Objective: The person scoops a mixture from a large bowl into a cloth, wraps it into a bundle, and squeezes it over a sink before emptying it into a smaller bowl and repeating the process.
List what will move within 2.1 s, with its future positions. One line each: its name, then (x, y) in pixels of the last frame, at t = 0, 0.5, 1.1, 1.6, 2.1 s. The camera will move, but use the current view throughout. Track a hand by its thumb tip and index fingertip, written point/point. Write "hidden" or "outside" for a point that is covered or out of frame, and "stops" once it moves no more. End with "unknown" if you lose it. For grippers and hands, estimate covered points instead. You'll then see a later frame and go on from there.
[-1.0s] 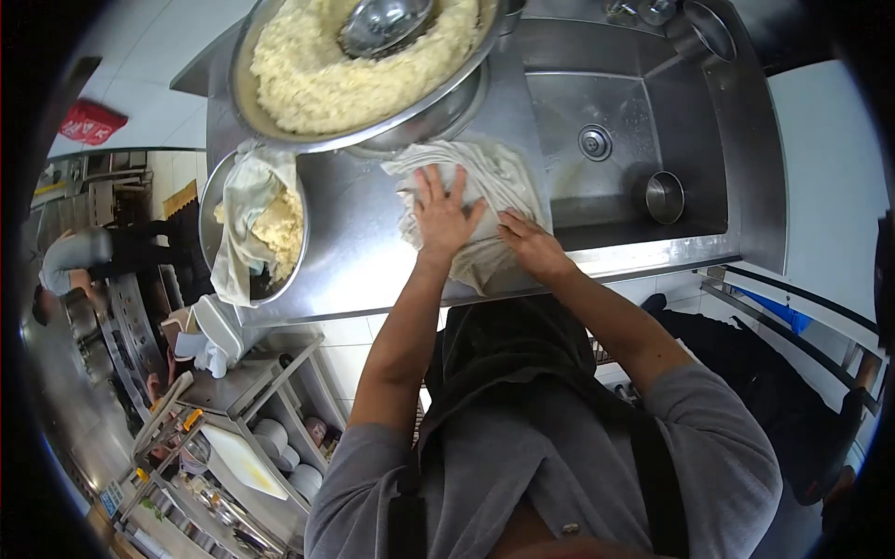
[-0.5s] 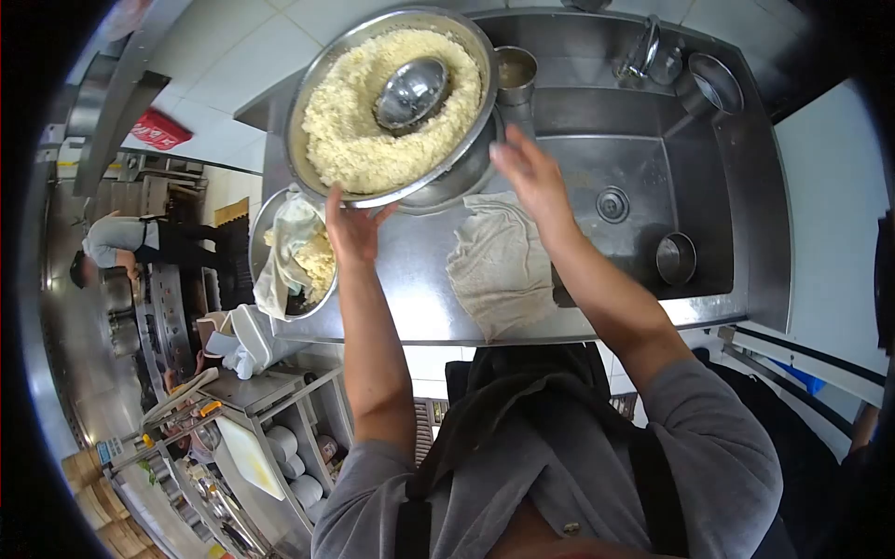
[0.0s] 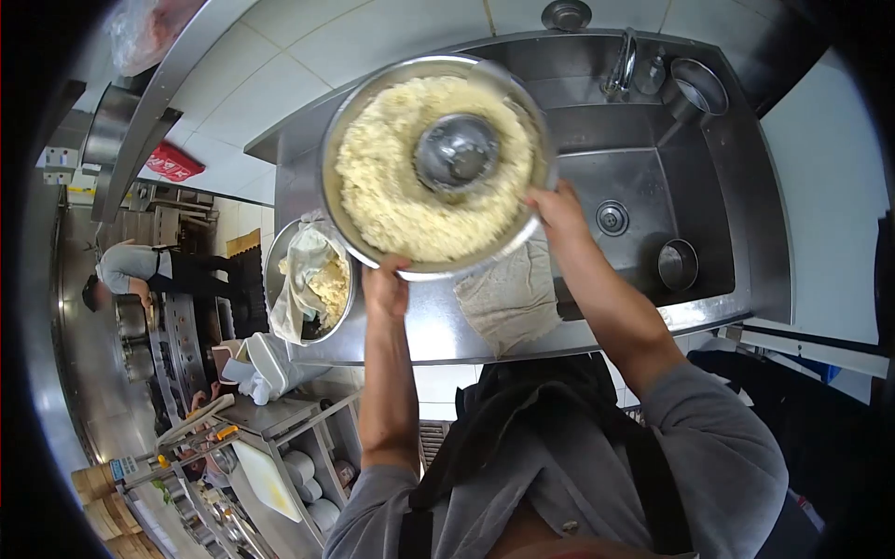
large steel bowl of yellow mixture: (436, 166) (641, 273) (653, 278) stops
large empty steel basin: (445, 199) (445, 199) (428, 171) (425, 181) (427, 181)
left hand: (402, 258)/(395, 240) (577, 317)/(578, 297) (401, 236)/(402, 240) (393, 244)/(398, 249) (397, 246)/(399, 249)
right hand: (527, 193)/(533, 178) (686, 346)/(690, 339) (694, 351)/(698, 337) (695, 348)/(698, 340) (697, 345)/(701, 340)

